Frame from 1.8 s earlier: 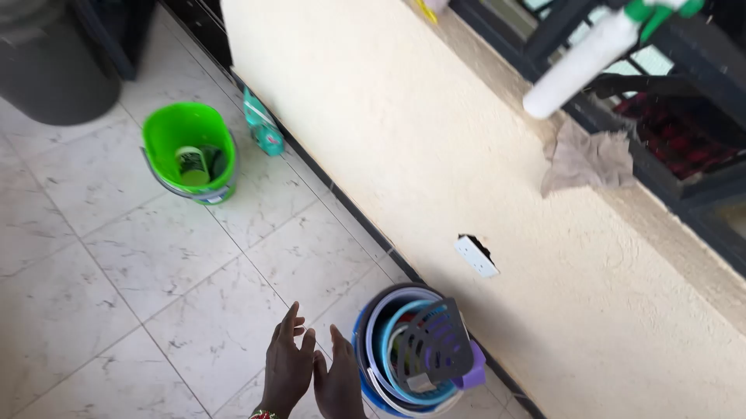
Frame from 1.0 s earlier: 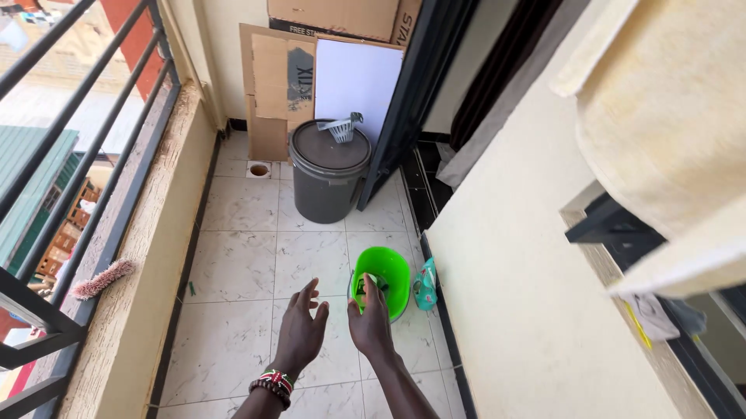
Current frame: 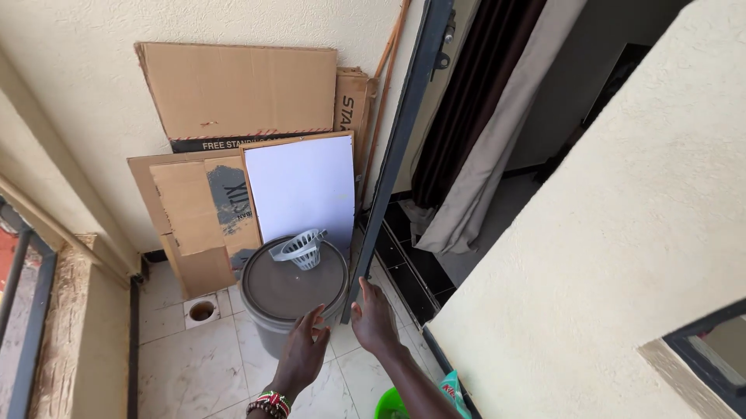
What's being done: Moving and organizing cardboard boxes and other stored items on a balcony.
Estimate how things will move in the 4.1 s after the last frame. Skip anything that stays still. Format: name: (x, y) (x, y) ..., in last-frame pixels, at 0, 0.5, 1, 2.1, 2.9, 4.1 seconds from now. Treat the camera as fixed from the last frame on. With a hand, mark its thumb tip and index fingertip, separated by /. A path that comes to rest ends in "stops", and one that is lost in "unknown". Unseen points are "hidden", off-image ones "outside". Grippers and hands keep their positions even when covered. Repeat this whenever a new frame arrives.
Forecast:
dark metal door: (396, 151) (417, 130) (451, 119) (503, 124) (502, 135) (477, 160)
gray plastic mop wringer basket: (303, 250) (303, 250) (303, 250) (303, 250) (303, 250) (358, 280)
left hand: (327, 327)/(320, 305) (358, 195)/(355, 187) (420, 170)/(421, 164) (458, 172)/(455, 165) (414, 181)/(412, 175) (336, 218)/(324, 210)
right hand: (355, 305)/(365, 278) (376, 180)/(381, 163) (424, 175)/(430, 161) (477, 177)/(497, 163) (461, 181)/(482, 168) (383, 251)/(388, 253)

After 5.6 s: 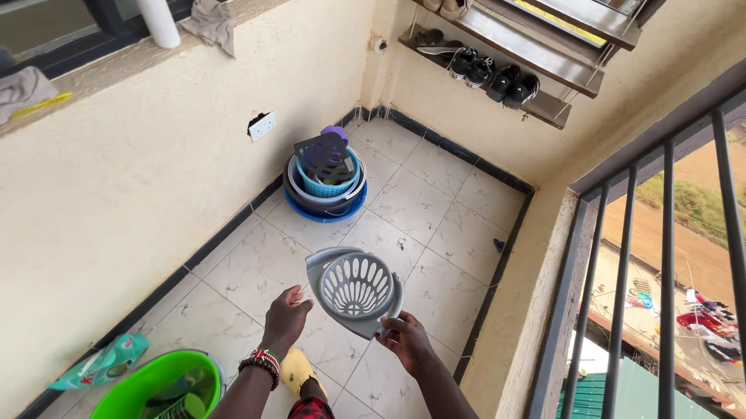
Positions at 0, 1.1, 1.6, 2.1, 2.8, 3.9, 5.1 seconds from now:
gray plastic mop wringer basket: (354, 289) (388, 152) (423, 84) (442, 49) (414, 47) (386, 40) outside
left hand: (311, 302)/(298, 287) (353, 199)/(345, 191) (385, 134)/(378, 126) (404, 107)/(399, 99) (380, 95)/(368, 96) (358, 106)/(356, 125) (269, 83)/(260, 88)
right hand: (384, 317)/(388, 313) (400, 208)/(405, 205) (420, 144)/(425, 146) (433, 99)/(436, 103) (416, 107)/(414, 115) (394, 139)/(391, 120) (283, 68)/(277, 47)

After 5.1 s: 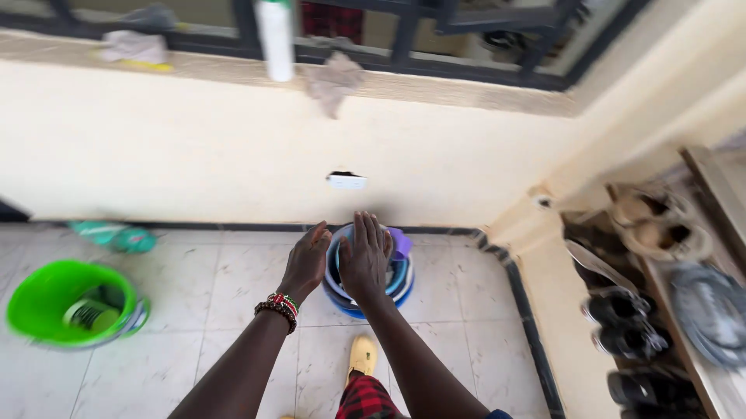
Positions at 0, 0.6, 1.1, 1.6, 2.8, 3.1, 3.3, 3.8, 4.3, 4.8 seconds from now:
left hand: (327, 234)/(326, 224) outside outside unknown
right hand: (342, 238)/(359, 214) outside outside outside unknown

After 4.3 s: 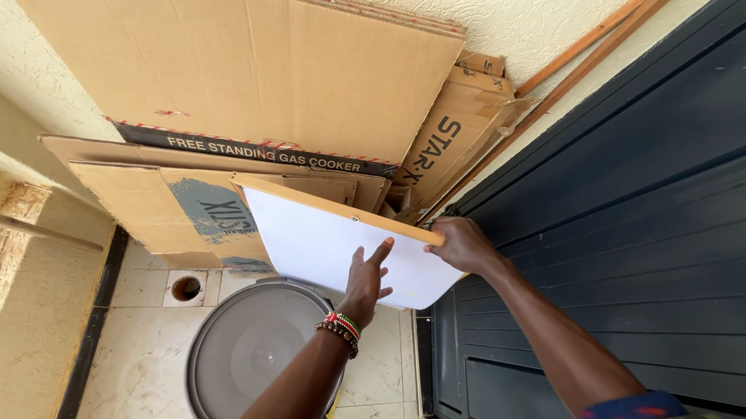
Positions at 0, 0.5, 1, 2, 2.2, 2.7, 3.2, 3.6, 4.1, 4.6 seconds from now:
wood-framed broken mirror with white backing: (344, 247) (357, 250) (290, 247) (199, 334) (195, 330) (207, 311) (237, 313) (243, 304) (245, 265) (248, 263)
left hand: (389, 241)/(358, 249) (438, 246)/(365, 256) (282, 340)/(288, 323) outside outside outside (26, 339)/(9, 337) (30, 342)/(16, 324) (51, 259)/(30, 245) (59, 262)/(45, 265)
right hand: (423, 250)/(432, 244) (452, 307)/(464, 304) outside outside outside outside (136, 400)/(159, 370) (210, 391)/(231, 366) (307, 382)/(329, 372) (278, 351)/(302, 337)

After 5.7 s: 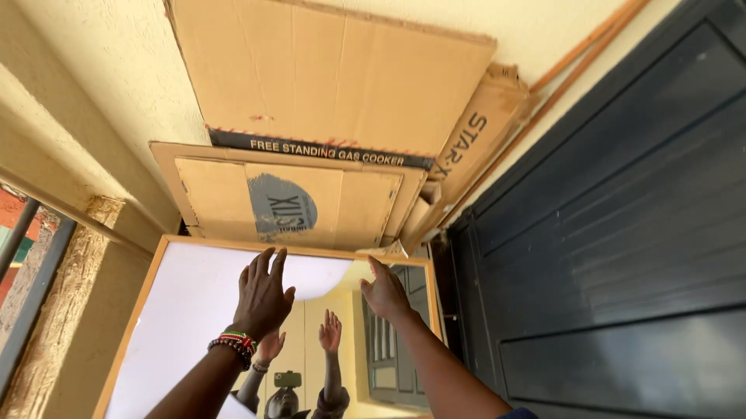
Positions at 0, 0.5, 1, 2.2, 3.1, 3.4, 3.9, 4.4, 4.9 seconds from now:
bunch of flattened STIX cardboard: (291, 204) (291, 204) (293, 184) (276, 53) (303, 275) (299, 271) (276, 282) (295, 294) (295, 294)
flattened gas cooker box: (332, 93) (332, 93) (332, 93) (332, 93) (332, 93) (332, 93) (332, 93) (332, 93) (328, 135)
left hand: (291, 290)/(280, 249) (293, 206)/(285, 167) (292, 195)/(284, 163) (291, 209)/(275, 178) (289, 293)/(286, 252) (289, 304)/(292, 266) (294, 295)/(300, 261) (281, 250)/(281, 209) (248, 224)/(241, 180)
right hand: (362, 281)/(372, 256) (363, 144)/(364, 118) (338, 159)/(338, 127) (414, 8)/outside (438, 282)/(446, 276) (434, 291)/(446, 293) (412, 285)/(421, 277) (373, 163)/(383, 128) (297, 70)/(323, 9)

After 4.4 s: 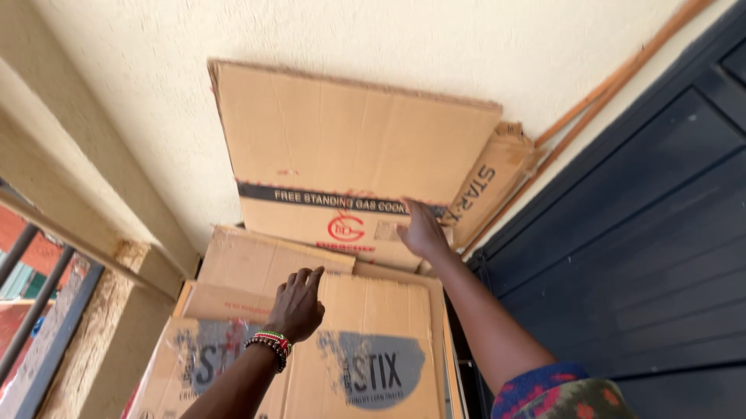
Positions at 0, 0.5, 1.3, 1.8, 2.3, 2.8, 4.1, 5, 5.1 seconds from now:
flattened gas cooker box: (350, 175) (358, 203) (431, 153) (480, 159) (431, 141) (377, 142) (309, 354) (308, 313) (308, 313)
left hand: (316, 304)/(318, 267) (290, 279)/(288, 240) (288, 194)/(241, 145) (391, 108)/(360, 67) (425, 77)/(406, 27) (434, 140)/(435, 108) outside (345, 315)/(354, 294) (348, 305)/(354, 285)
right hand: (398, 227)/(407, 197) (340, 153)/(362, 109) (554, 46)/(605, 9) outside (515, 161)/(503, 146) (459, 163)/(413, 142) unknown

